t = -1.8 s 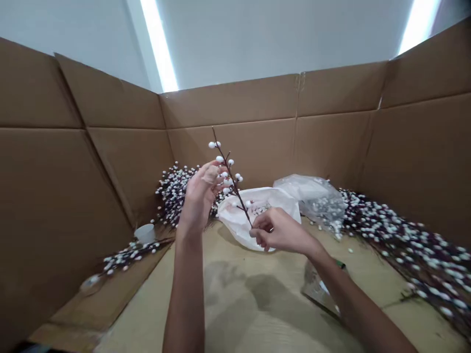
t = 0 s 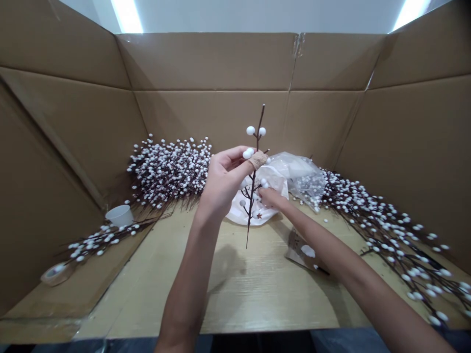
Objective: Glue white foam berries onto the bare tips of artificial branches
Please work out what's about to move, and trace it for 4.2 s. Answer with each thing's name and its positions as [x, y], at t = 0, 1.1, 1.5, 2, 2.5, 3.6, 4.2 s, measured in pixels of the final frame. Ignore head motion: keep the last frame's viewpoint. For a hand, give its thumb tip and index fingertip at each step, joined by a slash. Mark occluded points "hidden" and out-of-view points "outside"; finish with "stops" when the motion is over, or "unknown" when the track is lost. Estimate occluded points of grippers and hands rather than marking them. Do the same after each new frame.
brown branch with white berries: [254, 176] [248, 175] [250, 179] [261, 184] [270, 188] [268, 192] [267, 184]
white foam berry: hidden hidden hidden [290, 165] [306, 157] [293, 163] [286, 163]
left hand: [266, 158]/[265, 160] [260, 155]/[259, 158] [263, 158]/[261, 162] [277, 164]/[275, 169] [288, 170]/[284, 172] [283, 171]/[283, 175] [279, 170]/[282, 175]
right hand: [257, 202]/[258, 198] [259, 199]/[255, 197] [256, 193]/[254, 192] [292, 169]/[291, 162] [308, 163]/[304, 153] [297, 167]/[290, 160] [288, 166]/[284, 160]

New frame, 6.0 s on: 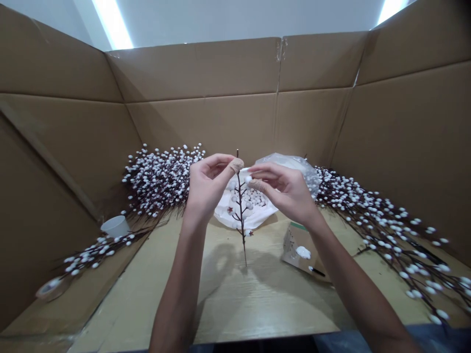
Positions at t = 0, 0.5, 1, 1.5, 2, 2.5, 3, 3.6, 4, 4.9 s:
brown branch with white berries: [241, 207] [225, 202] [216, 208] [214, 211] [234, 217] [248, 212] [245, 217] [237, 224] [234, 228] [226, 211]
white foam berry: hidden hidden hidden hidden [272, 160] [275, 160] [274, 161] [268, 166] [261, 169] [241, 155]
left hand: [244, 163]/[240, 164] [227, 156]/[226, 159] [229, 163]/[228, 165] [229, 163]/[228, 166] [255, 172]/[253, 173] [268, 178]/[266, 176] [269, 178]/[267, 179] [264, 180]/[265, 180] [261, 177]/[263, 179] [243, 165]/[241, 168]
right hand: [250, 185]/[246, 172] [252, 197]/[249, 200] [245, 196]/[244, 193] [243, 191]/[241, 192] [275, 165]/[268, 158] [280, 164]/[271, 155] [278, 166]/[269, 158] [269, 173]/[265, 166] [262, 173]/[260, 166] [263, 182]/[254, 165]

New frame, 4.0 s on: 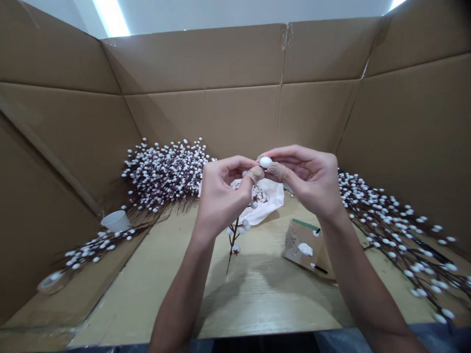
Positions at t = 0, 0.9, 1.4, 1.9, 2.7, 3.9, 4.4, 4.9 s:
brown branch with white berries: [236, 225] [228, 207] [194, 190] [208, 183] [210, 174] [163, 170] hidden hidden
white foam berry: [266, 162] [244, 148] [173, 132] [192, 123] [198, 122] hidden hidden hidden
left hand: [265, 171]/[267, 173] [246, 158]/[243, 161] [180, 141]/[181, 144] [171, 147]/[169, 150] [16, 148]/[17, 169] outside outside [133, 140]/[125, 165]
right hand: [267, 167]/[264, 159] [267, 177]/[257, 159] [212, 241]/[218, 248] [211, 225]/[220, 239] [207, 210]/[217, 223] [152, 178]/[156, 176] [181, 167]/[189, 173] [310, 138]/[312, 146]

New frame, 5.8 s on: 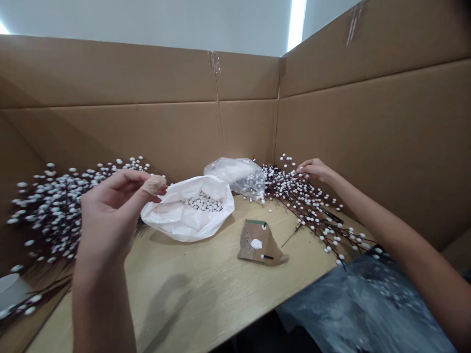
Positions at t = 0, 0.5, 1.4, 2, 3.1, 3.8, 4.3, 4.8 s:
brown branch with white berries: [293, 171] [300, 164] [232, 185] [211, 209] [209, 208] [210, 210] stops
left hand: [164, 182]/[159, 184] [174, 187]/[169, 191] [245, 232]/[245, 231] [225, 251]/[223, 253] stops
right hand: [297, 172]/[299, 171] [299, 161]/[302, 162] [232, 178]/[236, 177] [233, 200]/[232, 200] [257, 189]/[257, 197] [254, 192]/[254, 200] stops

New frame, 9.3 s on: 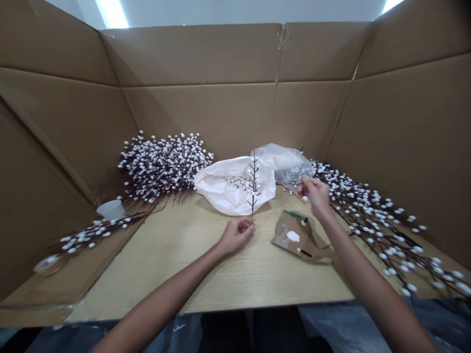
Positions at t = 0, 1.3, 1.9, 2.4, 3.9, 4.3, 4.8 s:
small black glue applicator stick: [305, 253] [307, 252] [308, 245] [308, 248] [262, 195] stops
right hand: [303, 176]/[299, 186] [312, 252]/[312, 256] [315, 247]/[309, 248] [313, 248]/[308, 251] [267, 196]/[264, 195] stops

